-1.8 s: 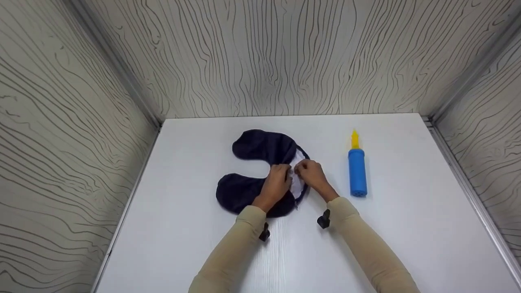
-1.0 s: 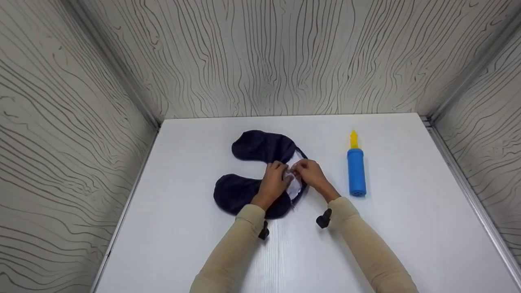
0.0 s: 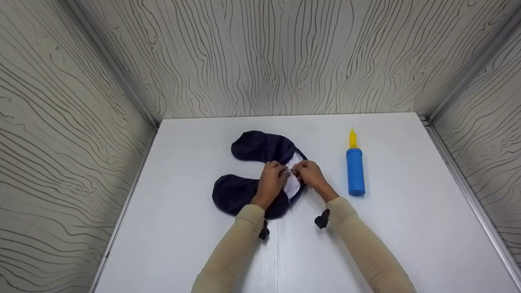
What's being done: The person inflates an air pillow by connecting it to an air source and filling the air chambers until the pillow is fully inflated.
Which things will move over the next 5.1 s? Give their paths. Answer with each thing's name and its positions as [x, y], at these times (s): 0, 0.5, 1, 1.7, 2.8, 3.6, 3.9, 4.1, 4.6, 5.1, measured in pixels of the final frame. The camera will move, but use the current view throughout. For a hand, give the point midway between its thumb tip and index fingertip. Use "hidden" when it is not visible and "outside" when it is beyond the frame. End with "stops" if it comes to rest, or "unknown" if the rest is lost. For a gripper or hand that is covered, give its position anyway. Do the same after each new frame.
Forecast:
right hand: [300, 175] [300, 174] [312, 166] [353, 151] [359, 159] stops

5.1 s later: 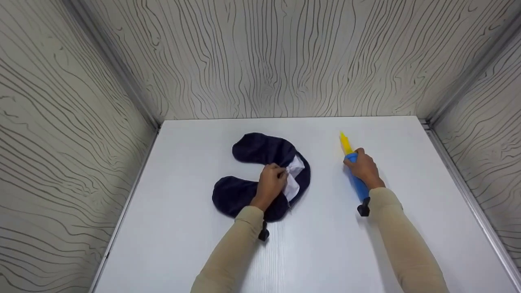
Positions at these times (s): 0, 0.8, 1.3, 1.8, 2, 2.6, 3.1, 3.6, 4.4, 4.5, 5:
blue hand pump with yellow nozzle: [355, 168] [356, 162] [354, 160] [350, 159] [346, 161] [341, 167] [340, 169] [338, 172] [333, 177] stops
right hand: [358, 163] [356, 157] [352, 155] [345, 154] [339, 158] [329, 170] [328, 174] [325, 178] [321, 184] stops

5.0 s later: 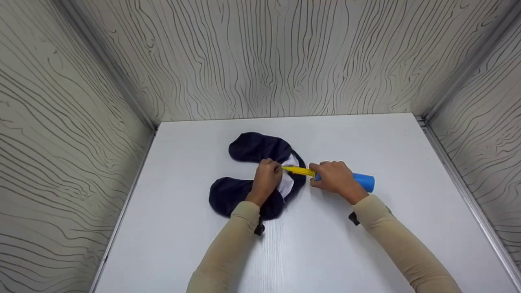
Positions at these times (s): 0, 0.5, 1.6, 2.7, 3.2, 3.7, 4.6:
navy U-shaped inflatable neck pillow: [279, 157] [280, 157] [279, 157] [278, 158] [277, 157] [276, 156] [260, 154]
blue hand pump with yellow nozzle: [329, 176] [330, 175] [327, 173] [324, 175] [324, 175] [323, 175] [310, 172]
left hand: [287, 175] [288, 176] [285, 179] [285, 179] [284, 178] [282, 174] [268, 172]

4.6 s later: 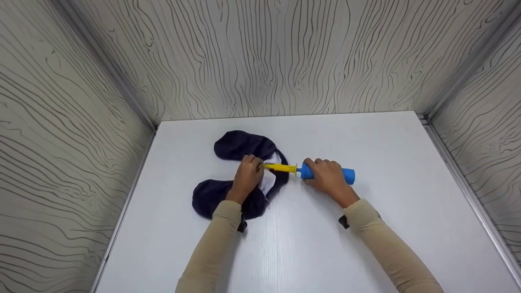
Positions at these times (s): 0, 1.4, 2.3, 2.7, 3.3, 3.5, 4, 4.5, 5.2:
navy U-shaped inflatable neck pillow: [260, 154] [249, 163] [240, 164] stops
blue hand pump with yellow nozzle: [310, 172] [306, 170] [309, 167] [300, 168] [297, 169] [299, 169] [312, 167] [312, 168] [296, 168]
left hand: [268, 172] [291, 170] [284, 171] [286, 172] [286, 170] [283, 170] [278, 169] [281, 170] [285, 171]
right hand: [311, 179] [308, 178] [322, 174] [309, 175] [306, 176] [310, 177] [328, 174] [327, 174] [305, 175]

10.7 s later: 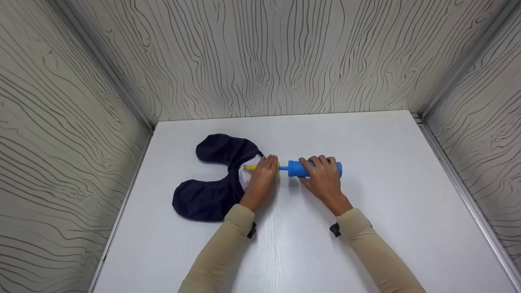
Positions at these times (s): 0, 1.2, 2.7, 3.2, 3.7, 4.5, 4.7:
right hand: [306, 174] [316, 173] [319, 172] [306, 174] [301, 174] [312, 174] [305, 174]

